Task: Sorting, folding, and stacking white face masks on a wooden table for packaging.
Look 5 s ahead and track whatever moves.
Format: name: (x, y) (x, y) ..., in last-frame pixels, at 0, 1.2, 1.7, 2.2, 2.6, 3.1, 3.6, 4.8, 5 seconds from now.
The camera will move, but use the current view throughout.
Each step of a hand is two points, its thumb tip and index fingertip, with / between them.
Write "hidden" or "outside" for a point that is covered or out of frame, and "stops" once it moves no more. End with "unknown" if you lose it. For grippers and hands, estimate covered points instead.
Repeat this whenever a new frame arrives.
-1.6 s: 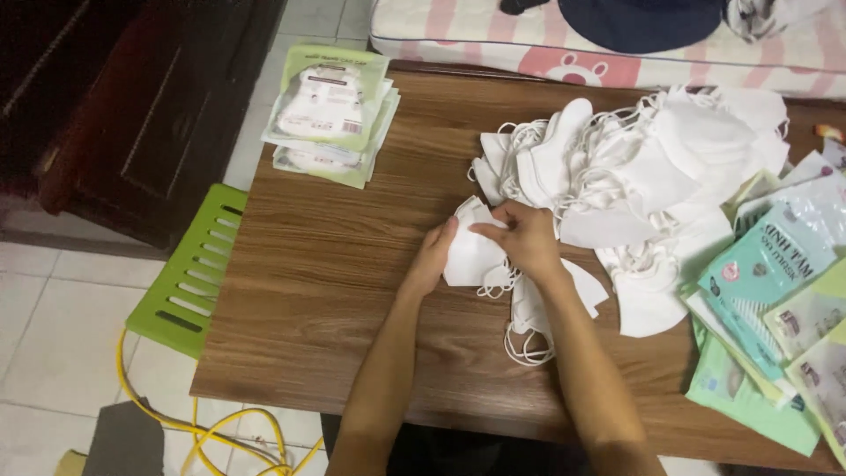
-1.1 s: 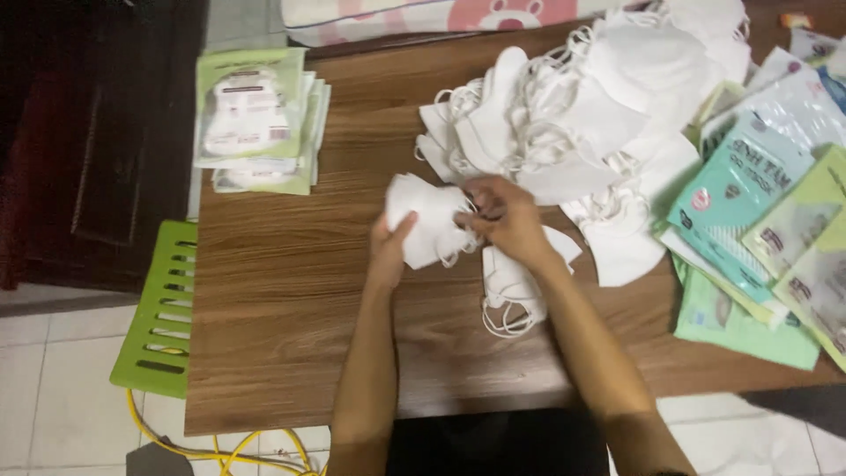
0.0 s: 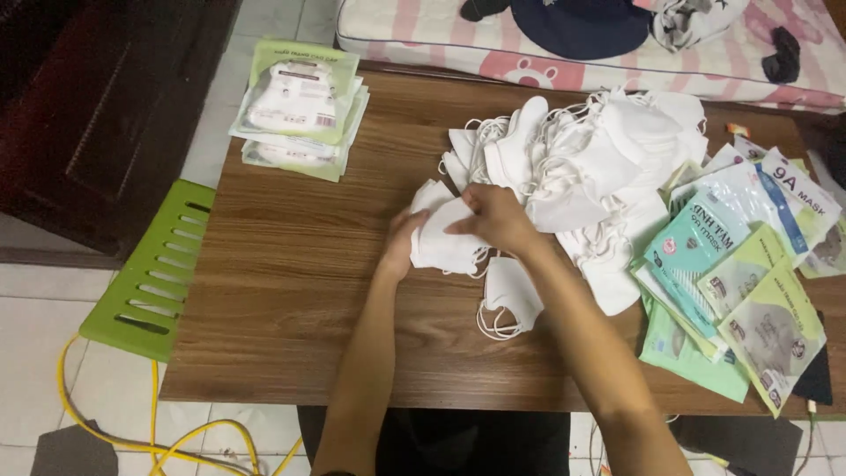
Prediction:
stack of white face masks: (447, 235) (439, 219) (441, 222) (438, 224) (440, 225) (440, 224) (439, 225) (428, 225) (433, 231)
light green mask package: (773, 333) (769, 334) (716, 383) (658, 437) outside outside outside (678, 475) outside
smartphone: (816, 378) (818, 375) (681, 399) (551, 422) (452, 439) (433, 435) (442, 433) stops
white charging cable: hidden hidden hidden hidden (614, 434) (570, 430) (650, 434) stops
left hand: (432, 209)/(431, 199) (427, 206)/(424, 197) (429, 205)/(421, 194) (427, 208)/(421, 197) (427, 211)/(425, 199) (428, 210)/(426, 196) (428, 212)/(424, 198) (420, 217)/(412, 201) (422, 209)/(418, 197)
right hand: (451, 231)/(467, 213) (769, 380)/(841, 361) unknown

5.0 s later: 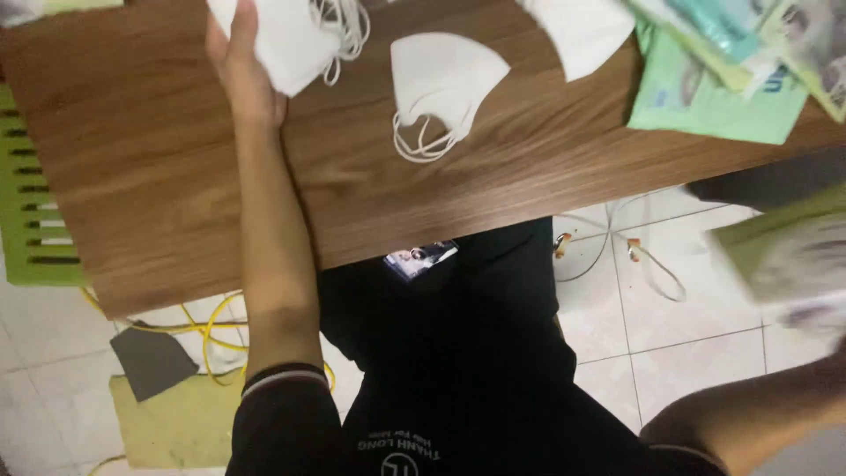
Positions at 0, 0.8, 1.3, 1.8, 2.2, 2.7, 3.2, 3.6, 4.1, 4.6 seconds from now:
stack of white face masks: (293, 33) (300, 46) (276, 12) (270, 7) (269, 3) (268, 4) (274, 6) (267, 2) (274, 5) (265, 6)
smartphone: (422, 258) (411, 257) (426, 251) (600, 226) (565, 218) stops
white charging cable: (595, 235) (551, 235) (576, 244) (660, 337) (626, 309) (607, 290) (606, 291) (608, 290) (607, 229) (587, 245)
left hand: (248, 1)/outside (253, 16)/(242, 8) (246, 2)/outside outside outside outside outside outside outside outside
right hand: outside/(810, 301) (442, 270)/(423, 248) (461, 245)/(451, 225) (583, 253)/(626, 235) (544, 233)/(580, 231) (536, 220)/(579, 200) (567, 235)/(560, 235) (563, 234)/(563, 239) (592, 242)/(591, 241) (642, 231)/(642, 229)

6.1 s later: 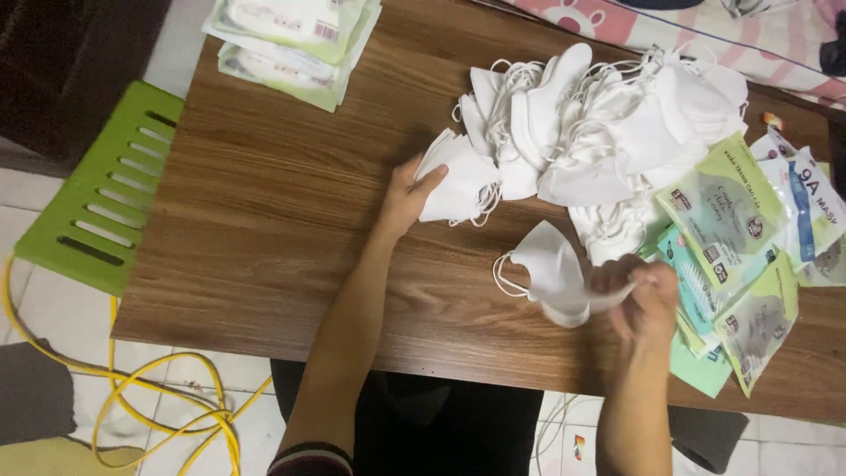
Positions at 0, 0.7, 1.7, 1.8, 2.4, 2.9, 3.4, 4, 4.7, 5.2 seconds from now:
stack of white face masks: (457, 180) (466, 189) (462, 210) (462, 208) (459, 181) (452, 195) (447, 209) (449, 208) (457, 215) (449, 207)
left hand: (448, 163)/(451, 169) (464, 190)/(460, 175) (453, 188)/(451, 181) (454, 183)/(453, 179) (437, 164)/(429, 148) (441, 135)/(442, 143) (456, 152)/(450, 164) (460, 150)/(456, 166) (473, 155)/(465, 170) (453, 151)/(450, 166)
right hand: (639, 280)/(631, 277) (473, 178)/(502, 139) (470, 217)/(464, 158) (470, 208)/(468, 152) (485, 185)/(490, 183) (446, 218)/(457, 207) (461, 184)/(454, 188) (467, 185)/(475, 180) (467, 189)/(465, 210) (471, 192)/(473, 185)

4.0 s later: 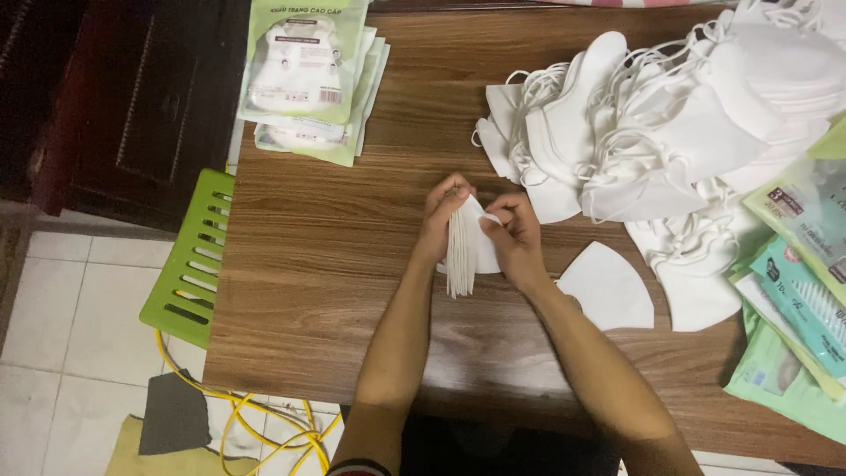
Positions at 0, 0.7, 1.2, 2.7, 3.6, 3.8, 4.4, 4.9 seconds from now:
right hand: (487, 215)/(495, 209) (483, 223)/(485, 244) (488, 224)/(489, 218) (474, 233)/(478, 238) (481, 226)/(475, 238) (475, 230)/(477, 236) (483, 229)/(493, 222) (479, 229)/(471, 240)

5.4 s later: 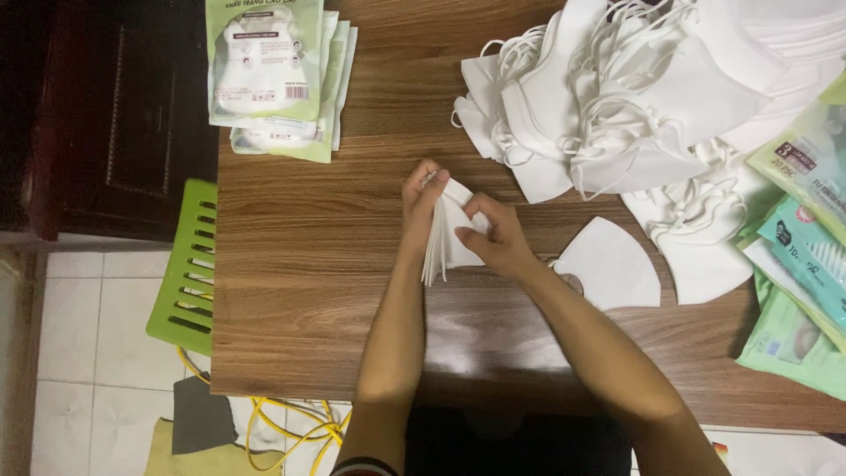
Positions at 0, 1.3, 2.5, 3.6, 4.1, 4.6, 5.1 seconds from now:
right hand: (459, 225)/(468, 228) (459, 228)/(469, 237) (461, 222)/(479, 234) (457, 222)/(470, 243) (467, 224)/(485, 231) (456, 220)/(467, 234) (466, 218)/(474, 227)

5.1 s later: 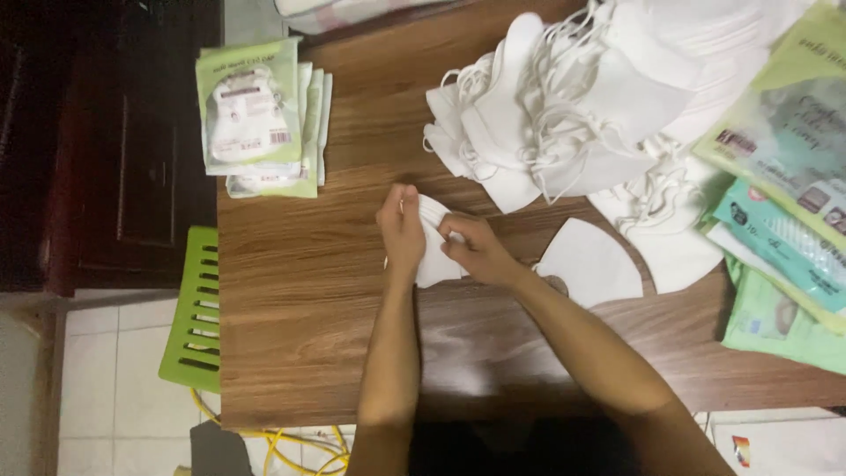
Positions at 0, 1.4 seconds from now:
stack of white face masks: (434, 243) (470, 397)
left hand: (409, 188)/(417, 208) (461, 413)/(451, 374)
right hand: (441, 237)/(448, 245) (488, 438)/(475, 404)

